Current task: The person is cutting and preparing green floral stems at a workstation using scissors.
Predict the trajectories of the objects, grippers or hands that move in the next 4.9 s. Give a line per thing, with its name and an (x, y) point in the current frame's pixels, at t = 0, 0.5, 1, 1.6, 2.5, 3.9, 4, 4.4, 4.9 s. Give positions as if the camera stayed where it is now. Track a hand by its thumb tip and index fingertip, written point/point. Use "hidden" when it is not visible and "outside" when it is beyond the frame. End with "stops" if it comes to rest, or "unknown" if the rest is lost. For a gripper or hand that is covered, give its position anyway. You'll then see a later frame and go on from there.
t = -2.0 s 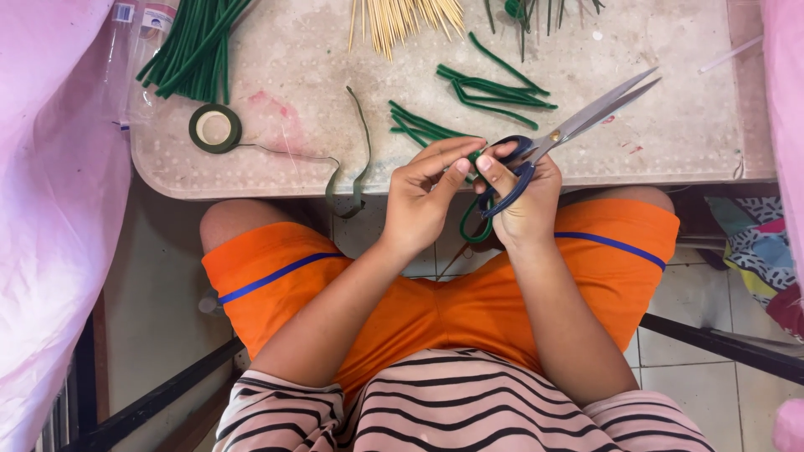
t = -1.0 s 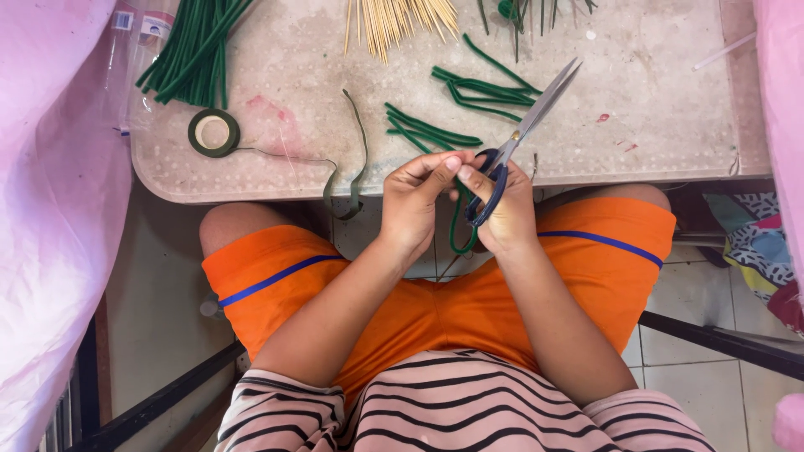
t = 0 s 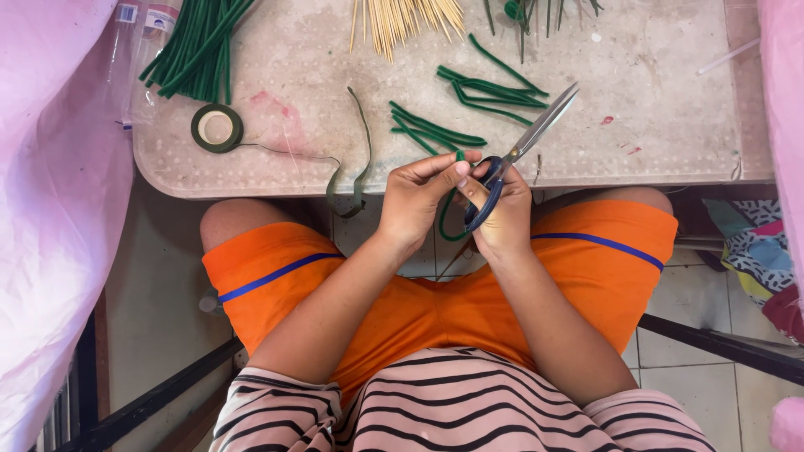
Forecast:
scissors with dark blue handles: (513, 154) (486, 168) (463, 202) (432, 231) (459, 182) (569, 134) (572, 132) (574, 139) (580, 137)
green pipe cleaner: (446, 206) (429, 176) (377, 138) (372, 147) (429, 119) (438, 131) (448, 132) (445, 133) hidden
left hand: (469, 162)/(467, 151) (411, 125)/(410, 115) (326, 89)/(332, 84) (325, 90)/(333, 83) (386, 113)/(387, 115) (397, 95)/(399, 97) (405, 105)/(406, 107) (403, 125)/(406, 122) (393, 119)/(397, 117)
right hand: (458, 175)/(476, 175) (442, 192)/(459, 186) (439, 232)/(445, 223) (416, 270)/(438, 243) (450, 234)/(423, 202) (546, 157)/(516, 174) (552, 154)/(521, 172) (549, 159)/(525, 178) (557, 157)/(530, 180)

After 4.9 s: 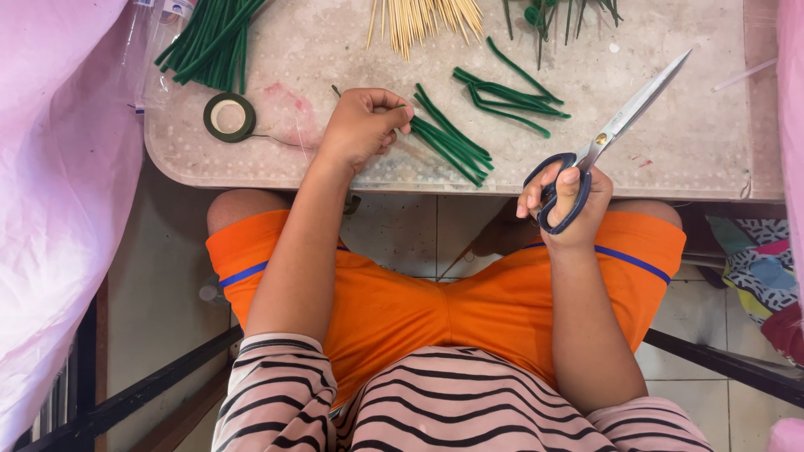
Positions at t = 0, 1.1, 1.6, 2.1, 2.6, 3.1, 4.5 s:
scissors with dark blue handles: (597, 146) (632, 143) (632, 143) (640, 137) (632, 139) (514, 187) (497, 169)
bunch of short green pipe cleaner pieces: (450, 141) (402, 103) (393, 83) (383, 83) stops
green pipe cleaner: hidden hidden hidden hidden hidden (443, 125) (404, 112)
green pipe cleaner: hidden hidden hidden hidden hidden (438, 129) (400, 116)
left hand: (409, 117)/(413, 115) (402, 116)/(416, 108) (376, 83)/(391, 67) (224, 47)/(238, 29) (248, 39)/(250, 31) (461, 162)/(464, 156) (415, 134)/(425, 128)
right hand: (572, 164)/(543, 186) (605, 163)/(568, 181) (605, 164)/(569, 179) (613, 154)/(574, 173) (602, 160)/(568, 176) (470, 209)/(488, 203) (453, 212)/(463, 205)

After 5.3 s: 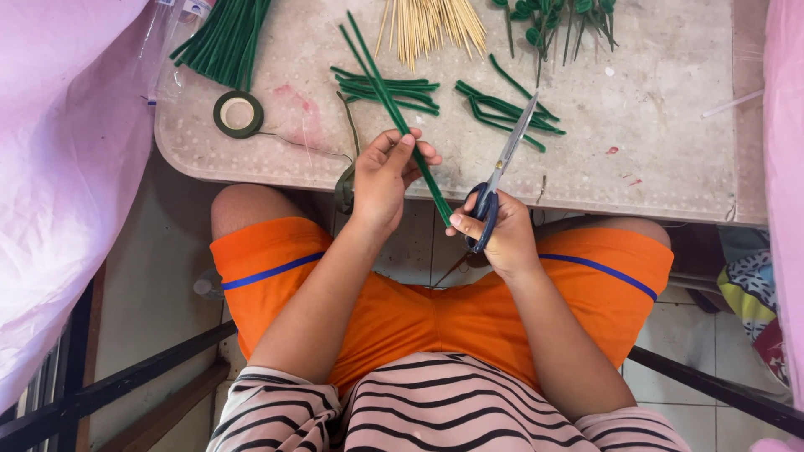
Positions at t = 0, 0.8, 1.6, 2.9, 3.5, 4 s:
scissors with dark blue handles: (498, 172) (521, 177) (560, 168) (548, 175) (527, 176) (510, 173)
green pipe cleaner: (402, 123) (433, 212) (479, 232) (471, 238) stops
green pipe cleaner: (398, 126) (355, 114) (467, 182) (455, 176) (439, 179) (435, 183)
left hand: (408, 136)/(418, 133) (353, 101)/(360, 102) (478, 183)/(483, 186) (472, 178)/(472, 173) (475, 186)/(474, 183) (469, 180)/(470, 181)
right hand: (448, 220)/(463, 211) (479, 237)/(491, 223) (486, 176)/(504, 179) (477, 196)/(500, 194) (471, 203)/(489, 197) (474, 196)/(474, 194)

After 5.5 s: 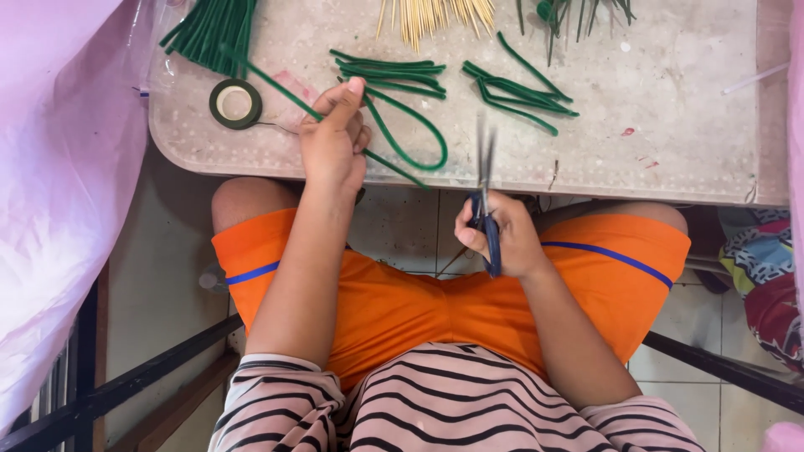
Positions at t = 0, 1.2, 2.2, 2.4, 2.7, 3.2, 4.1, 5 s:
scissors with dark blue handles: (485, 195) (509, 199) (499, 218) (490, 223) (485, 221) (469, 226) (493, 206) (591, 179)
green pipe cleaner: (408, 129) (476, 167) (467, 177) (459, 179) (458, 178) (446, 173) (465, 174) (439, 180)
green pipe cleaner: (322, 119) (400, 158) (400, 152) (399, 150) (398, 150) (392, 150) (407, 170) (385, 152)
left hand: (354, 82)/(353, 91) (441, 141)/(438, 147) (435, 132)/(433, 143) (432, 132)/(432, 143) (430, 130)/(431, 141) (422, 121)/(425, 135) (442, 148)/(440, 158) (419, 131)/(419, 139)
right hand: (458, 229)/(464, 224) (488, 260)/(470, 219) (483, 290)/(460, 227) (471, 297)/(452, 229) (466, 297)/(450, 230) (451, 295)/(440, 230) (463, 272)/(466, 222) (559, 210)/(533, 214)

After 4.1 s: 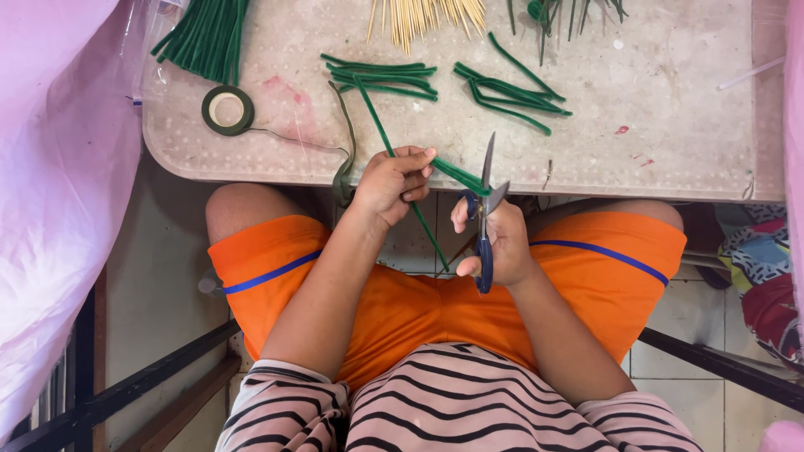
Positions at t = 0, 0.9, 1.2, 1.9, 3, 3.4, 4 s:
scissors with dark blue handles: (485, 207) (583, 179) (591, 168) (542, 184) (616, 135) (584, 131) (582, 128)
green pipe cleaner: (459, 175) (433, 181) (439, 151) (433, 139) stops
green pipe cleaner: (400, 172) (377, 155) (367, 142) (366, 152) (429, 175) (485, 170) (492, 165)
left hand: (435, 150)/(433, 159) (411, 132)/(411, 141) (396, 111)/(399, 125) (343, 109)/(359, 106) (426, 146)/(438, 163) (463, 184)/(453, 196) (463, 182)/(454, 192)
right hand: (456, 274)/(460, 224) (551, 211)/(526, 215) (554, 189)/(533, 200) (481, 217)/(499, 207) (555, 166)/(551, 146) (518, 154)/(529, 150) (512, 154)/(527, 152)

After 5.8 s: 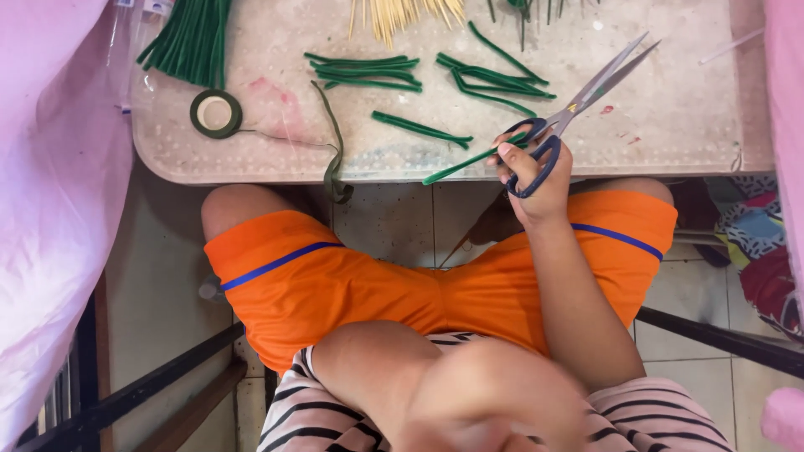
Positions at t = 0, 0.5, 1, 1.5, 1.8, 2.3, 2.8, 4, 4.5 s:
scissors with dark blue handles: (568, 114) (569, 111) (571, 112) (570, 113) (569, 117) (574, 117) (582, 119) (534, 139) (499, 146)
green pipe cleaner: (476, 159) (476, 156) (476, 158) (476, 160) (475, 163) (477, 162) (483, 166) (457, 196) (448, 185)
right hand: (499, 148)/(513, 140) (503, 145)/(515, 139) (504, 144)/(515, 136) (503, 146)/(516, 139) (503, 146)/(516, 140) (507, 146)/(515, 145) (511, 153)/(524, 141) (477, 179)/(488, 165) (453, 185)/(467, 174)

